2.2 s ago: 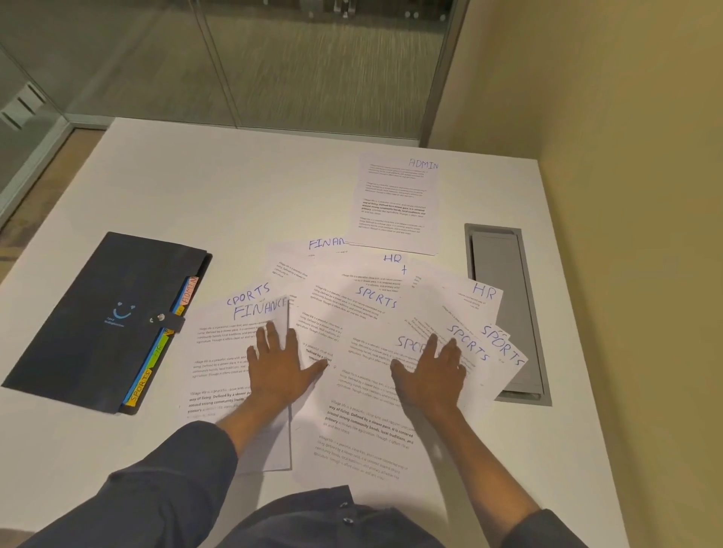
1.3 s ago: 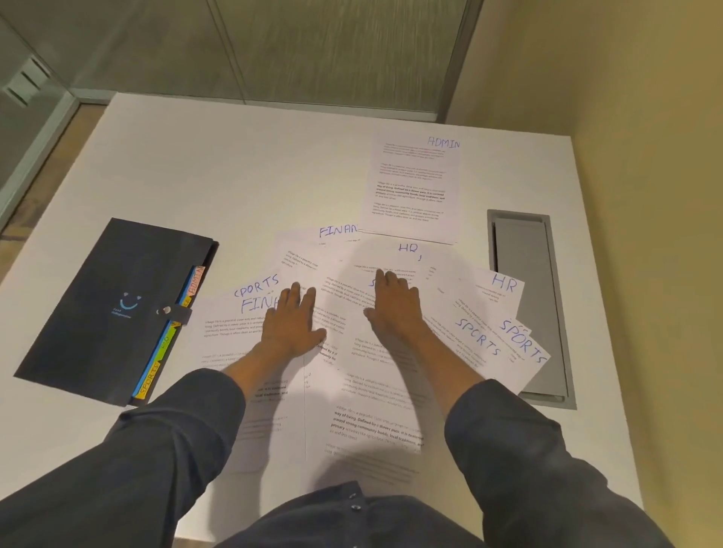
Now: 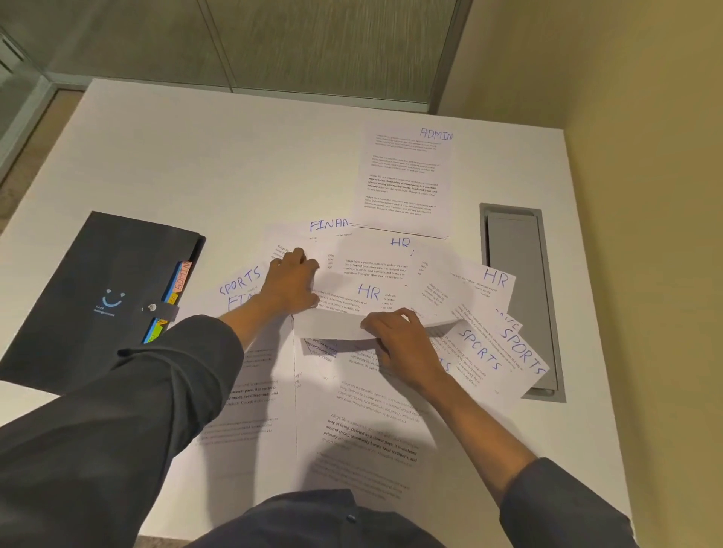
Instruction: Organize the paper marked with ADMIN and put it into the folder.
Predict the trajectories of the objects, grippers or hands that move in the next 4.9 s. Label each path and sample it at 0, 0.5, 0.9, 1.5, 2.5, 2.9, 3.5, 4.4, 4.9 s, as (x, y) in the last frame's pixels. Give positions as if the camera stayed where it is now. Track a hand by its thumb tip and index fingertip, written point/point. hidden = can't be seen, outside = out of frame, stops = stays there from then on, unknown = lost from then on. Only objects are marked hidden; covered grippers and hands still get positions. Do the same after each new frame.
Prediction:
sheet marked HR: (463, 288) (463, 288) (462, 287) (463, 292) (481, 286) (491, 282) (457, 287) (408, 311) (417, 312)
sheet marked SPORTS: (339, 325) (346, 323) (351, 322) (360, 322) (364, 304) stops
sheets marked SPORTS and FINANCE: (495, 362) (495, 362) (467, 363) (465, 365) (500, 351) (498, 353) (464, 357) (425, 378) (452, 382)
left hand: (315, 299)/(314, 271) (360, 300)/(337, 293) (367, 311)/(347, 300) (377, 309)/(380, 292) (446, 312)/(446, 261) (456, 303)/(462, 275) (437, 352)/(431, 328) (368, 253)/(360, 238) (361, 273)/(351, 249)
right hand: (390, 342)/(368, 329) (383, 317)/(393, 285) (448, 324)/(481, 288) (467, 339)/(499, 316) (521, 297)/(509, 287) (510, 301)/(494, 300) (462, 308)/(499, 309) (434, 345)/(438, 322) (426, 336)/(432, 322)

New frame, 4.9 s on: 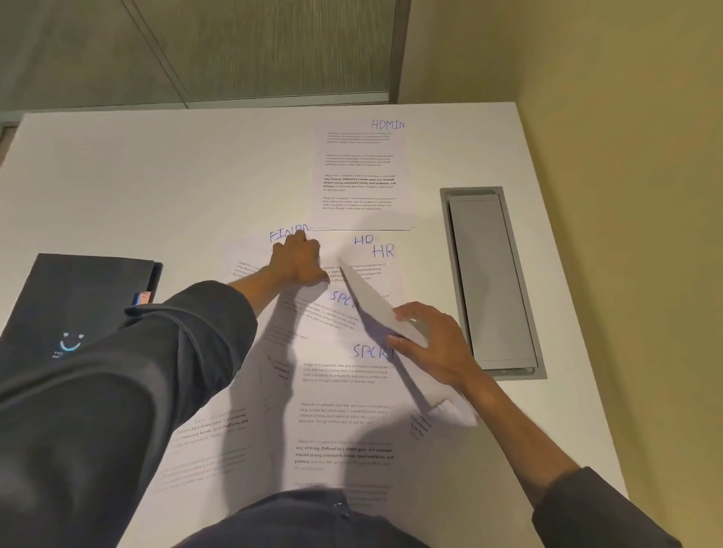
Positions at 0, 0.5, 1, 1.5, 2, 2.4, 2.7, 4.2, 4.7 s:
sheet marked FINANCE: (265, 251) (265, 251) (265, 251) (265, 251) (265, 251) (265, 251) (273, 252) (282, 257) (277, 267)
sheet marked HR: (384, 311) (412, 278) (432, 279) (432, 279) (426, 281) (431, 288) (430, 289) (437, 295) (437, 299)
sheet marked SPORTS: (319, 319) (319, 319) (319, 319) (319, 319) (319, 319) (291, 319) (294, 323) (303, 325) (300, 326)
sheet marked HR: (356, 260) (356, 260) (356, 260) (314, 260) (302, 283) (304, 305) (303, 311) (302, 306) (302, 315)
sheets marked SPORTS and FINANCE: (424, 379) (454, 354) stops
left hand: (325, 277)/(313, 254) (319, 297)/(319, 290) (330, 277)/(322, 277) (281, 287)/(267, 260) (260, 267)/(265, 255) (292, 283)/(273, 249) (300, 286)/(289, 248) (292, 267)/(275, 240) (279, 270)/(271, 242)
right hand: (389, 336)/(398, 320) (430, 278)/(440, 268) (356, 295)/(354, 252) (339, 277)/(340, 244) (347, 286)/(338, 276) (357, 330)/(346, 320) (355, 332)/(349, 322) (339, 307)/(333, 297) (341, 321)/(336, 309)

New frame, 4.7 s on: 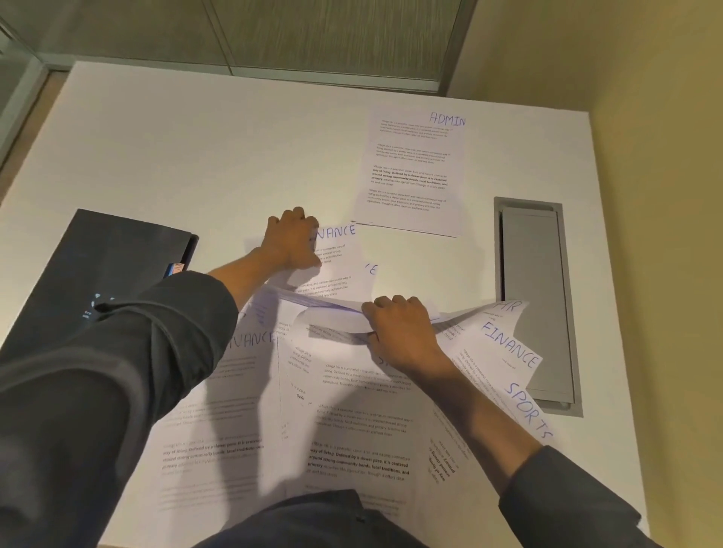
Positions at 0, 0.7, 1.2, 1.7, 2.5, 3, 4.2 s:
sheet marked SPORTS: (361, 443) (361, 443) (361, 443) (361, 443) (361, 443) (365, 445) (429, 408)
sheet marked FINANCE: (215, 435) (215, 435) (215, 435) (215, 435) (215, 435) (180, 539) (188, 505)
sheet marked FINANCE: (316, 258) (327, 280) (327, 279) (329, 278) (326, 259) stops
sheet marked SPORTS: (339, 328) hidden hidden hidden (315, 365) stops
sheet marked HR: (342, 316) (337, 314) (336, 327) (338, 334) (357, 307) (370, 294) (370, 294)
left hand: (317, 260)/(311, 230) (329, 308)/(327, 294) (313, 285)/(318, 257) (317, 256)/(318, 250) (280, 240)/(280, 223) (261, 411)/(234, 372) (316, 440)/(281, 380)
right hand: (378, 326)/(374, 312) (376, 330)/(370, 318) (372, 345)/(366, 329) (374, 347)/(367, 333) (382, 314)/(390, 272) (339, 442)/(365, 383) (354, 464)/(399, 395)

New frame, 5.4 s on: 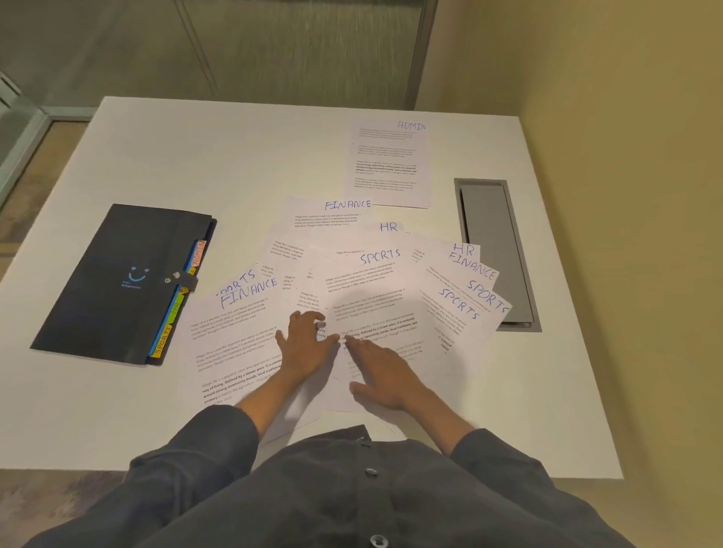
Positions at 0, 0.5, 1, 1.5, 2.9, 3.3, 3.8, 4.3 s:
sheets marked SPORTS and FINANCE: (463, 311) (460, 314) (445, 300) (452, 301) (413, 277) (439, 285) (433, 282) (429, 281)
left hand: (339, 332)/(325, 319) (350, 371)/(337, 327) (343, 371)/(335, 329) stops
right hand: (350, 378)/(350, 333) (437, 342)/(481, 338) (425, 335)/(448, 296) (441, 331)/(483, 318) (419, 304)/(422, 289) (432, 315)/(436, 317) (428, 317)/(438, 311) (430, 328)/(439, 318)

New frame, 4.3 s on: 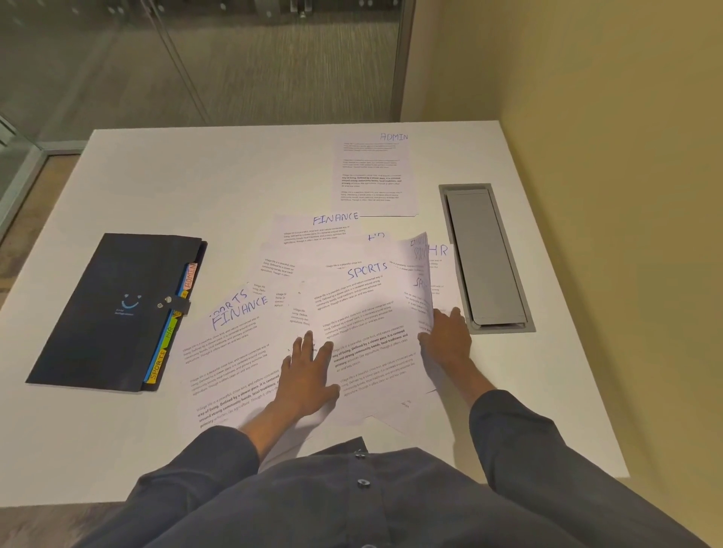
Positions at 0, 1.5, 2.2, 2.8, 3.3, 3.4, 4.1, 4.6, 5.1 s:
sheet marked SPORTS: (367, 340) (367, 340) (372, 331) (393, 331) (390, 322) stops
sheet marked FINANCE: (235, 375) (235, 375) (249, 374) (269, 361) (270, 350) (267, 343) (282, 324) stops
sheets marked SPORTS and FINANCE: (420, 288) (425, 285) (448, 292) stops
left hand: (337, 385)/(328, 344) (337, 374)/(331, 335) (305, 399)/(282, 354) (312, 389)/(297, 340) (326, 321)/(313, 289) (330, 303)/(316, 276) (354, 228)/(334, 202) (359, 226)/(336, 201) (350, 201)/(335, 207)
right hand: (423, 335)/(432, 325) (426, 314)/(433, 305) (377, 366)/(399, 337) (365, 376)/(385, 347) (373, 299)/(374, 287) (377, 273)/(378, 262) (401, 202)/(419, 199) (390, 194)/(411, 196) (409, 167)/(408, 162)

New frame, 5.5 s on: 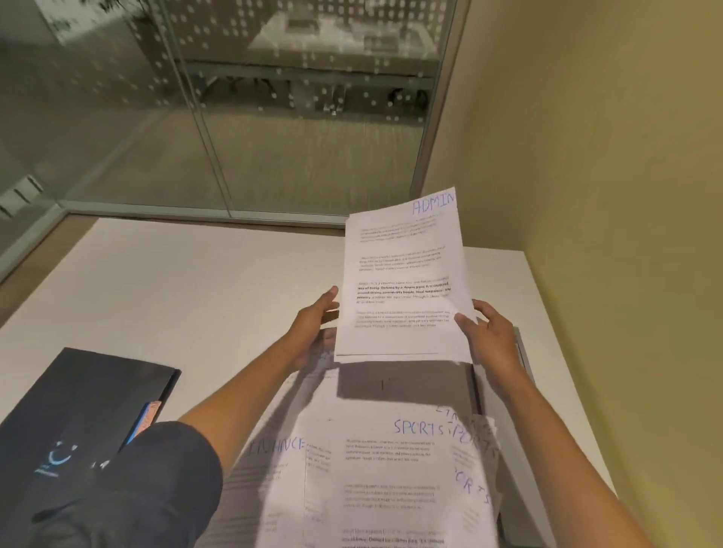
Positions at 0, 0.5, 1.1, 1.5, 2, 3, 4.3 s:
stack of ADMIN papers: (403, 282) (406, 399) (409, 487) (412, 515) (414, 522) (415, 501) (369, 500)
left hand: (340, 294)/(348, 312) (338, 393)/(356, 362) (286, 410)/(321, 398) (309, 439)/(329, 422) (292, 424)/(319, 419) (289, 425)/(314, 403) (315, 499)/(316, 475)
right hand: (460, 318)/(462, 306) (487, 413)/(483, 400) (503, 520)/(527, 457) (500, 528)/(501, 481) (505, 532)/(539, 479) (502, 536)/(504, 494) (405, 518)/(420, 489)

